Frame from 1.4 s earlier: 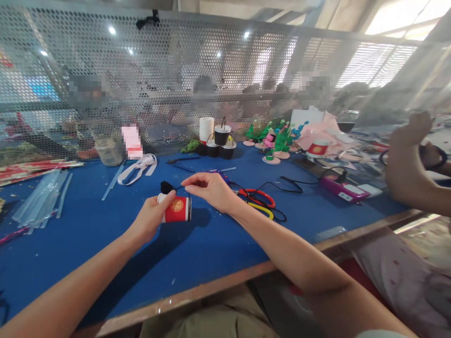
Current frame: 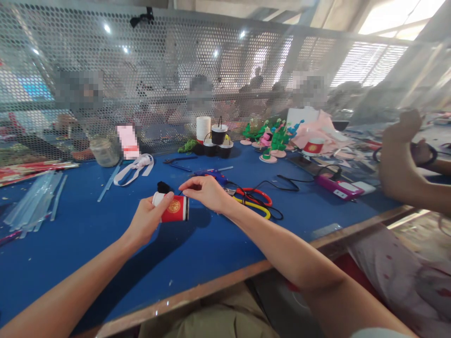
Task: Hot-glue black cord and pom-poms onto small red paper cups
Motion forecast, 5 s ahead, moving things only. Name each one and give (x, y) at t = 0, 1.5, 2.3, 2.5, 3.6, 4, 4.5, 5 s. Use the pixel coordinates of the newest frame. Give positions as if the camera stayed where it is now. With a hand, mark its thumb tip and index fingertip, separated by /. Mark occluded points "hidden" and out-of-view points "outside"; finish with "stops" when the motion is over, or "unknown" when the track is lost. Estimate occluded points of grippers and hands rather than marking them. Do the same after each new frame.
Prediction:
red and white paper cup: (173, 207) (166, 204) (166, 204) (169, 202) (169, 208) (170, 208) (169, 210) (165, 212)
blue hot glue gun: (216, 177) (216, 177) (216, 177) (216, 177) (216, 177) (206, 175) (210, 158) (202, 185)
left hand: (178, 197)/(173, 206) (170, 188)/(166, 201) (171, 189)/(166, 200) (174, 193)/(170, 202) (176, 197)/(174, 204) (177, 199)/(174, 210) (177, 200)/(171, 212) (173, 199)/(169, 209)
right hand: (184, 192)/(178, 191) (183, 202)/(183, 206) (183, 201)/(183, 204) (185, 190)/(186, 198) (176, 193)/(165, 190) (208, 176)/(208, 173) (212, 171)/(211, 167) (199, 198)/(202, 199)

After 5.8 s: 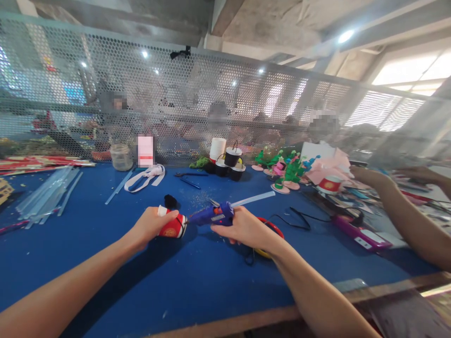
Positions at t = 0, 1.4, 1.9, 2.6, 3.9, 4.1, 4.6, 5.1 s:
blue hot glue gun: (215, 215) (216, 212) (222, 209) (225, 208) (224, 214) (226, 209) (227, 206) (227, 205)
right hand: (213, 227)/(223, 235) (214, 222)/(223, 229) (220, 221)/(231, 228) (222, 221)/(233, 229) (221, 226)/(231, 232) (223, 222)/(232, 228) stops

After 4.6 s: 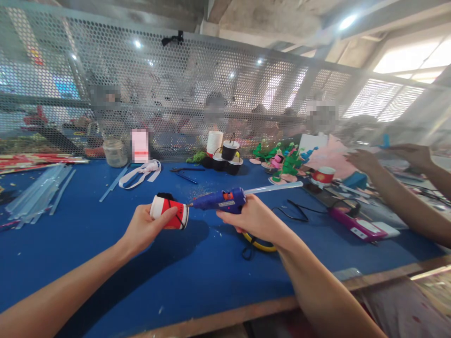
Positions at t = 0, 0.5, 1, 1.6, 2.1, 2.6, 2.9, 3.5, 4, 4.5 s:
blue hot glue gun: (222, 201) (222, 200) (225, 175) (212, 188) (230, 191) stops
left hand: (180, 210)/(174, 222) (180, 210)/(175, 221) (176, 205)/(173, 214) (179, 210)/(175, 220) (184, 220)/(179, 231) (182, 207)/(180, 215) (183, 210)/(179, 218) (187, 218)/(179, 221) (185, 216)/(181, 220) (185, 219)/(179, 223)
right hand: (218, 213)/(228, 221) (218, 214)/(227, 222) (220, 185)/(226, 191) (212, 184)/(215, 188) (178, 208)/(180, 211) (187, 196)/(184, 193) (187, 195)/(185, 192) (187, 197)/(184, 196) stops

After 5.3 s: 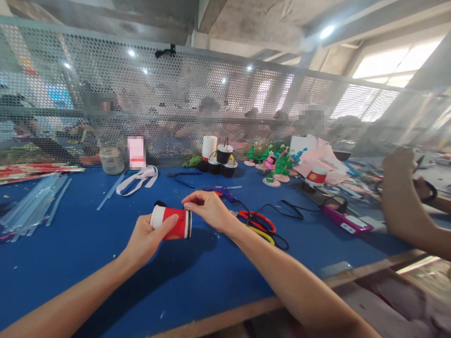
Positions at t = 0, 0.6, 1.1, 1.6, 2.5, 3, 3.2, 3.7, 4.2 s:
red and white paper cup: (172, 223) (173, 224) (164, 216) (164, 217) (164, 218) (165, 218) (165, 218) (166, 218) (177, 210)
black cord bundle: (161, 204) (162, 204) (160, 203) (160, 203) (160, 203) (160, 204) (160, 203) (165, 203) (193, 211)
left hand: (182, 217)/(179, 224) (184, 222)/(177, 224) (172, 204)/(168, 210) (173, 205)/(170, 214) (174, 206)/(171, 215) (174, 207)/(172, 217) (173, 207)/(172, 217) (174, 207)/(173, 215) (188, 219)/(183, 224)
right hand: (184, 205)/(181, 204) (185, 209)/(182, 210) (183, 211)/(183, 217) (183, 215)/(182, 222) (184, 219)/(183, 224) (184, 221)/(184, 226) (184, 220)/(184, 224) (185, 221)/(185, 224) (193, 198)/(197, 208)

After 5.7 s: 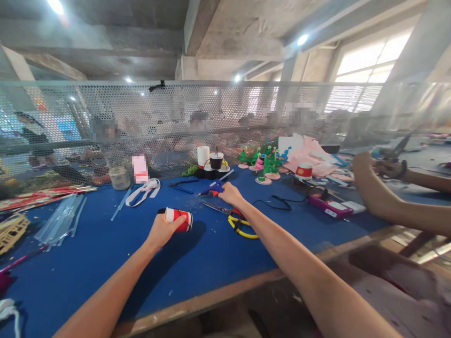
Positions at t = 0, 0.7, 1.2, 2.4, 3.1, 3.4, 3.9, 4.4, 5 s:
red and white paper cup: (179, 221) (175, 222) (173, 223) (172, 218) (172, 215) stops
black cord bundle: (162, 211) (164, 212) (166, 213) (179, 216) (180, 214) (180, 214) (178, 213) stops
blue hot glue gun: (214, 188) (203, 200) (203, 211) (204, 211) (206, 207) (207, 207) (208, 206) stops
right hand: (216, 194)/(218, 189) (201, 213)/(205, 215) (202, 220)/(208, 222) (205, 220)/(212, 224) (207, 216)/(214, 221) (208, 214)/(215, 220) (208, 214)/(218, 219) (209, 212)/(217, 215) (208, 212)/(212, 216)

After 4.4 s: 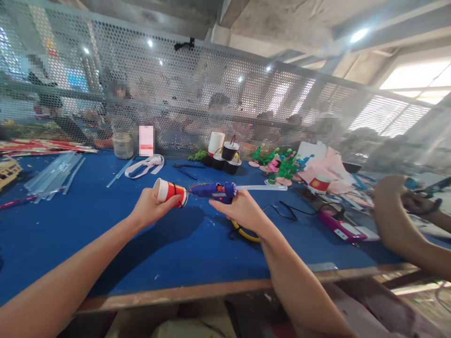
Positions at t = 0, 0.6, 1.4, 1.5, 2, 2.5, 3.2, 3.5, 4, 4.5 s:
blue hot glue gun: (217, 192) (217, 192) (212, 199) (213, 198) (213, 197) (211, 201) (217, 192) (217, 189) (223, 172) (214, 178)
right hand: (213, 201)/(221, 207) (212, 201)/(216, 206) (210, 208)/(215, 214) (210, 206)/(212, 211) (210, 205)/(211, 209) (209, 209)/(214, 215) (213, 200)/(218, 207) (211, 199)/(216, 204) (221, 177)/(224, 186) (202, 178)/(204, 182)

